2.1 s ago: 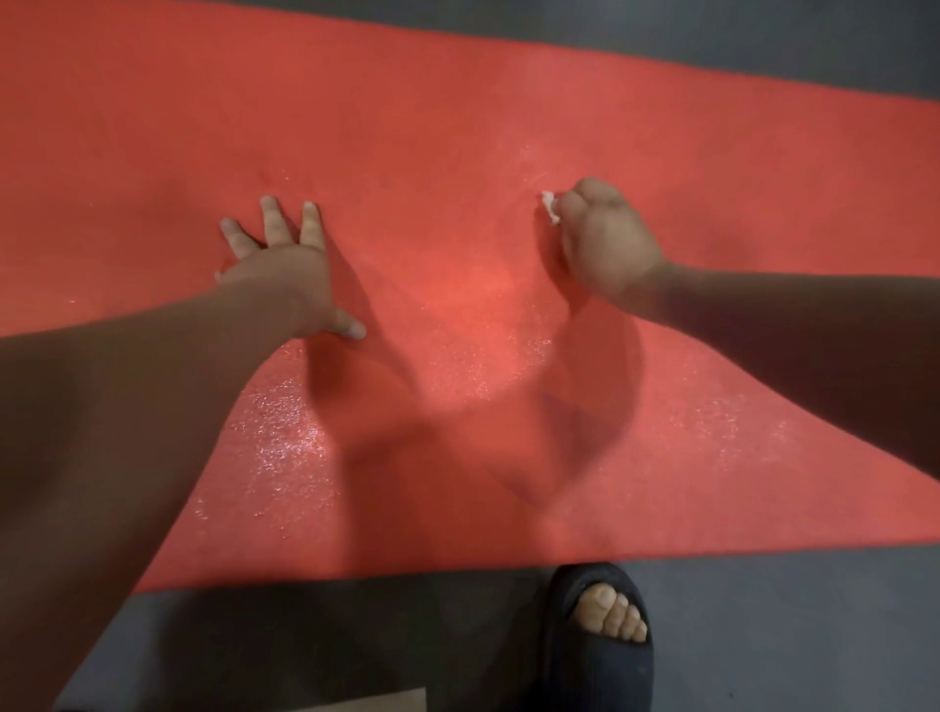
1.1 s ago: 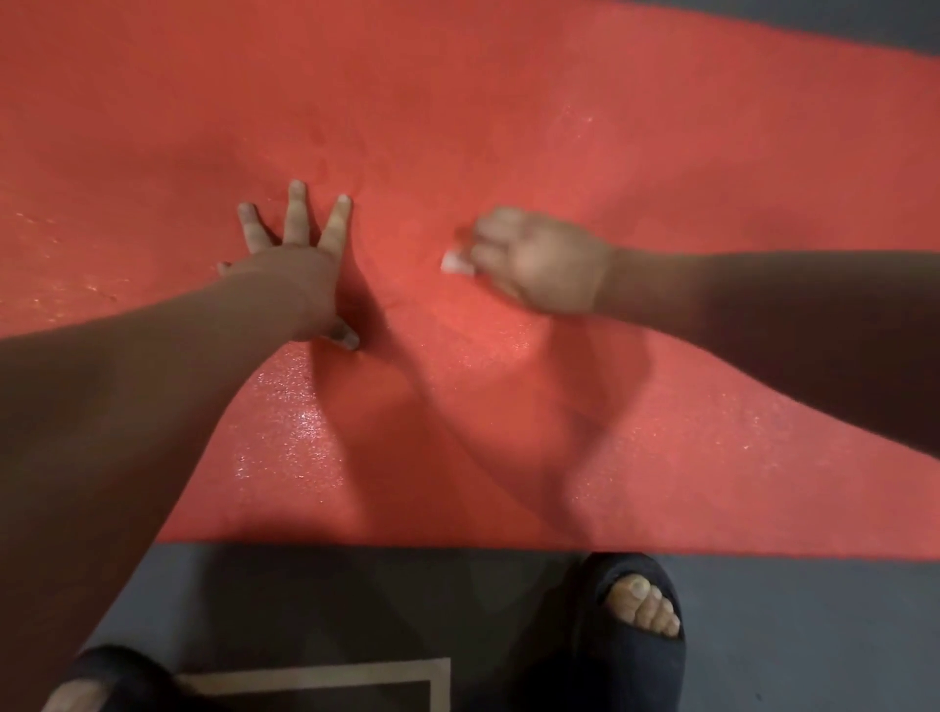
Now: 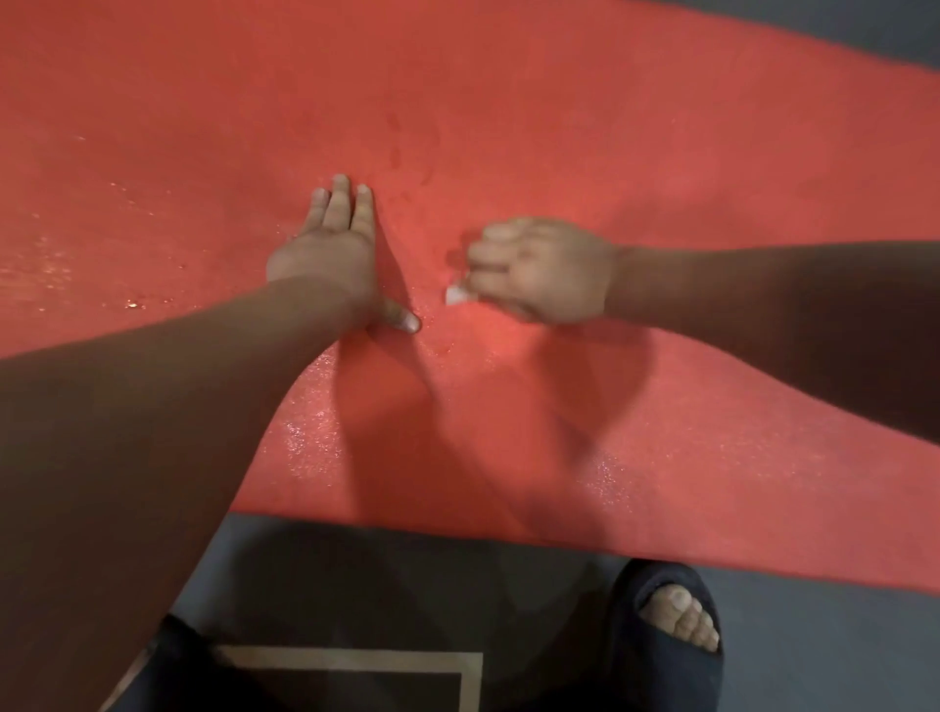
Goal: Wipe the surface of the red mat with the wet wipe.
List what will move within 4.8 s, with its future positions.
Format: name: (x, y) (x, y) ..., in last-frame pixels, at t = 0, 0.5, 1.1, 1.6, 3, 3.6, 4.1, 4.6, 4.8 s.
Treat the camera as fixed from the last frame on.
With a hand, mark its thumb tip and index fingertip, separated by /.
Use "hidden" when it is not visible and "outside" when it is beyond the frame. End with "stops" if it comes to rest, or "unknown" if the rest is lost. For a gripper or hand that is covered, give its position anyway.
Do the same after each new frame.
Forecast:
crumpled white wet wipe: (458, 295) (444, 290) (434, 422) (428, 446) (557, 390) (526, 456) (495, 381) (442, 362) (418, 395)
left hand: (419, 334)/(355, 175) (402, 324)/(360, 186) (387, 274)/(357, 201) (394, 343)/(356, 286) (392, 348)/(356, 290) (391, 348)/(355, 290) (375, 346)/(349, 292) (337, 345)/(307, 287) (336, 345)/(309, 288)
right hand: (473, 294)/(470, 284) (459, 281)/(462, 275) (455, 410)/(447, 404) (455, 446)/(435, 434) (568, 392)/(574, 383) (546, 450)/(540, 444) (501, 389)/(504, 386) (452, 371)/(451, 365) (424, 395)/(437, 389)

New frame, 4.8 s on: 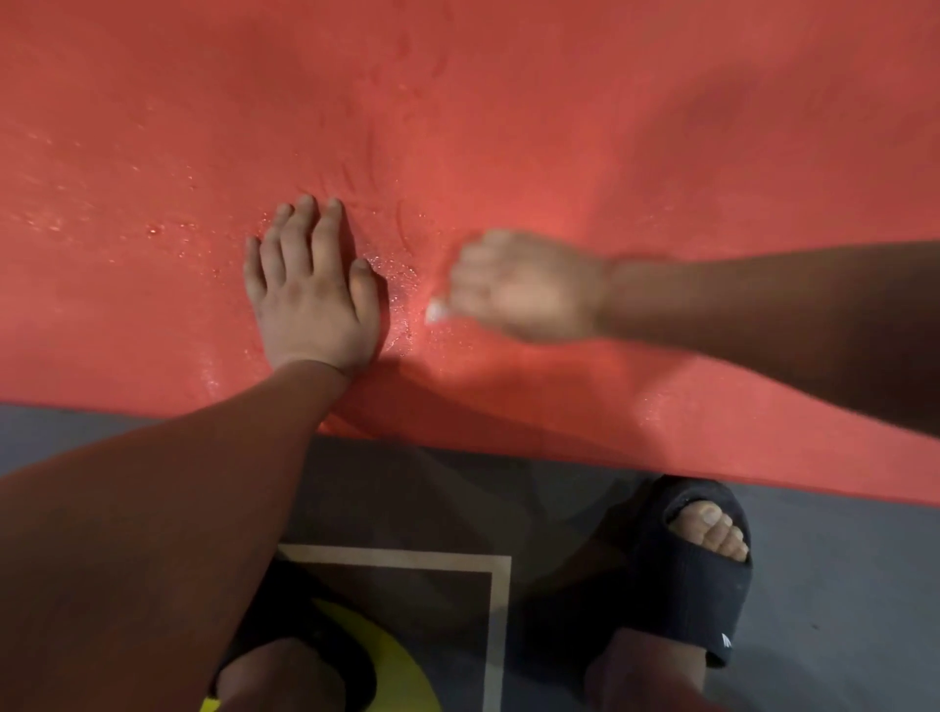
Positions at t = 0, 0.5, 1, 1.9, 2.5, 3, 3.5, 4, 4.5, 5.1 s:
crumpled white wet wipe: (438, 311) (403, 223) (382, 162) (335, 158) (367, 319) (351, 323) (313, 333) (295, 185) (273, 172) (305, 343)
left hand: (353, 264)/(320, 203) (302, 260)/(271, 203) (302, 262)/(269, 203) (299, 264)/(269, 205) (299, 266)/(273, 205) (276, 269)/(258, 212) (245, 263)/(219, 210) (245, 264)/(218, 208) (244, 266)/(219, 211) (240, 258)/(226, 215)
right hand: (444, 311)/(458, 305) (418, 229)/(420, 218) (400, 163)/(401, 157) (365, 160)/(344, 151) (372, 316)/(393, 310) (366, 324)/(368, 319) (327, 331)/(335, 323) (315, 191)/(320, 181) (286, 175)/(307, 167) (316, 339)/(332, 334)

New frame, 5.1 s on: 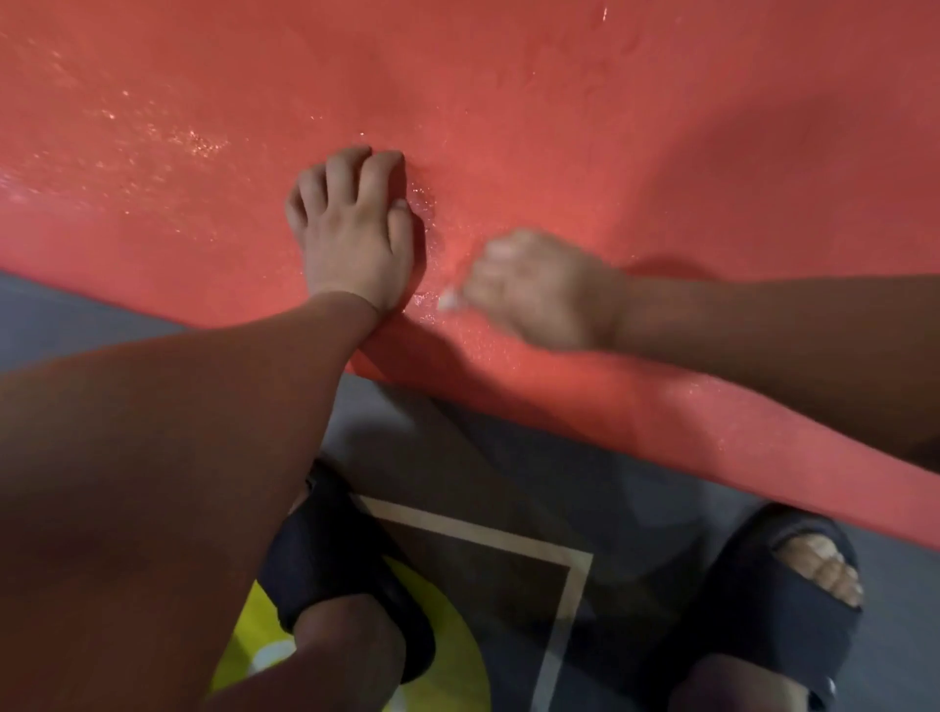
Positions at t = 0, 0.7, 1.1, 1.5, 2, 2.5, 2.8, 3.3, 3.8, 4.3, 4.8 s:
crumpled white wet wipe: (449, 301) (632, 203) (677, 130) (672, 149) outside outside (605, 45) (617, 88) (623, 134) (594, 121) (589, 93)
left hand: (394, 207)/(386, 162) (488, 146)/(471, 124) (509, 99)/(495, 76) (502, 60)/(487, 23) (495, 53)/(477, 8) (492, 56)/(476, 10) (488, 61)/(475, 10) (493, 60)/(477, 10) stops
right hand: (464, 299)/(475, 298) (633, 220)/(630, 208) (683, 122)/(675, 115) (677, 152)/(673, 145) outside outside (620, 49)/(618, 47) (634, 82)/(614, 82) (621, 134)/(623, 127) (587, 147)/(593, 147) (596, 90)/(581, 86)

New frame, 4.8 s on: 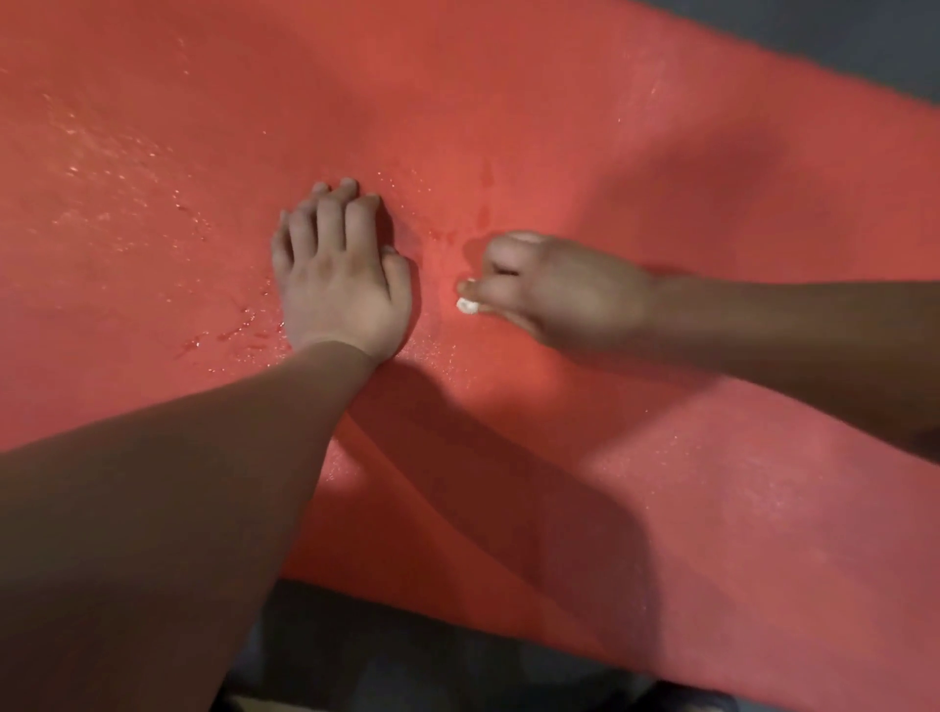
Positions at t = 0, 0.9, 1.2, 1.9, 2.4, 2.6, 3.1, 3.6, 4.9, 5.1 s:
crumpled white wet wipe: (468, 301) (423, 276) (447, 157) (425, 318) (457, 259) (495, 304) (639, 124) (633, 62) outside (497, 10)
left hand: (383, 254)/(363, 205) (377, 257)/(362, 205) (376, 255)/(363, 201) (371, 254)/(363, 200) (381, 251)/(367, 206) (385, 250)/(367, 212) (455, 157)/(445, 104) (446, 152)/(439, 99) (438, 155)/(430, 110) (437, 157)/(429, 109)
right hand: (473, 305)/(463, 289) (431, 272)/(435, 268) (448, 149)/(465, 159) (438, 323)/(432, 316) (477, 279)/(471, 270) (512, 320)/(504, 312) (648, 142)/(646, 144) (642, 68)/(640, 92) outside (517, 26)/(514, 33)

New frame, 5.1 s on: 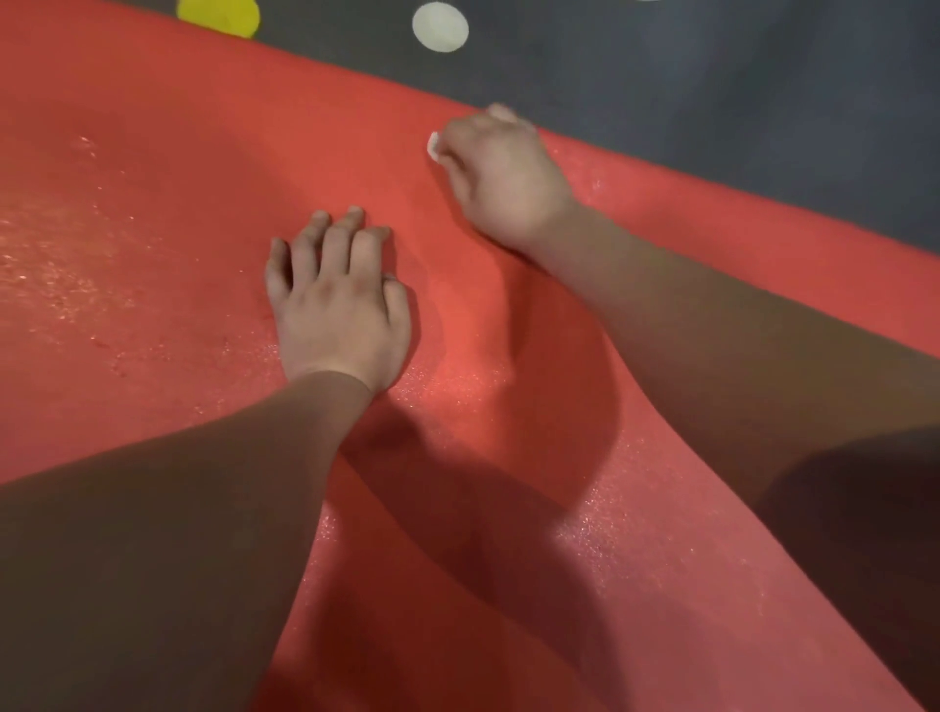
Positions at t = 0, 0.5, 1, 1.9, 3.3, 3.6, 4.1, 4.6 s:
crumpled white wet wipe: (435, 145) (455, 100) (465, 106) (615, 203) (463, 363) (499, 338) (538, 175) (501, 159)
left hand: (383, 280)/(373, 233) (384, 279)/(374, 233) (383, 279)/(375, 235) (374, 280)/(364, 248) (287, 395)/(283, 347) (319, 303)/(307, 256) (274, 287)/(275, 228) (251, 281)/(260, 227)
right hand: (455, 159)/(452, 163) (477, 102)/(470, 103) (480, 108)/(487, 96) (637, 220)/(631, 206) (467, 380)/(468, 365) (506, 345)/(515, 332) (542, 172)/(549, 205) (512, 155)/(523, 170)

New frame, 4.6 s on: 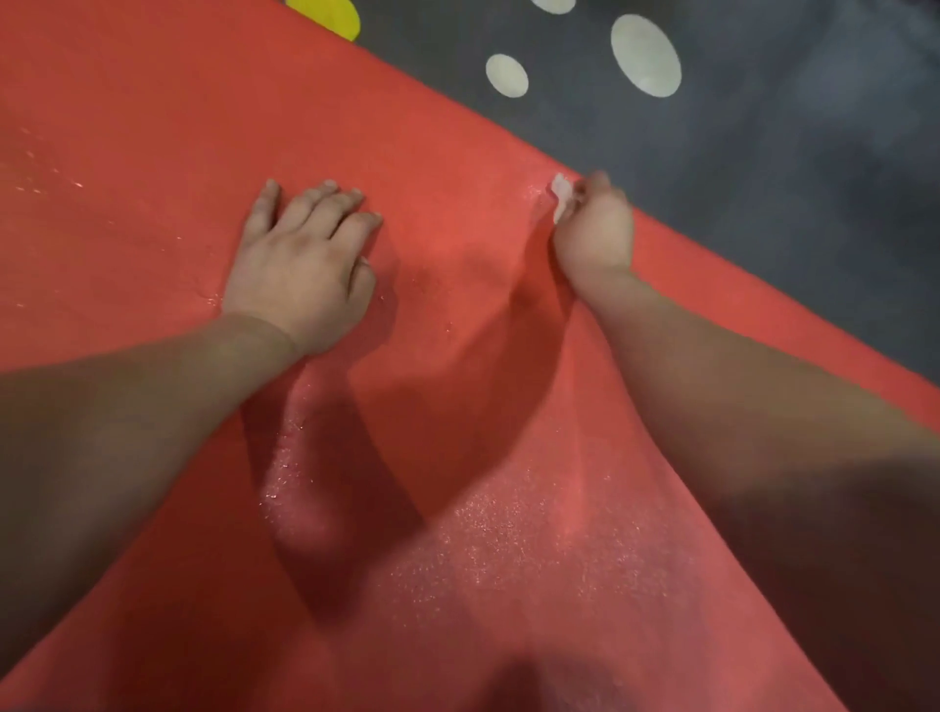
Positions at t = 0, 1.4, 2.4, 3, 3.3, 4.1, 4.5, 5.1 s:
crumpled white wet wipe: (561, 195) (495, 129) (382, 163) (480, 209) (480, 232) (512, 206) (422, 220) (475, 245)
left hand: (362, 259)/(366, 213) (352, 257)/(360, 217) (344, 256)/(350, 217) (341, 257)/(347, 218) (340, 255)/(346, 217) (338, 256)/(346, 219) (327, 252)/(326, 206) (335, 256)/(326, 218)
right hand: (574, 194)/(574, 207) (515, 156)/(494, 151) (407, 188)/(393, 189) (486, 214)/(483, 220) (484, 231)/(480, 213) (520, 213)/(507, 205) (434, 230)/(431, 237) (484, 248)/(478, 260)

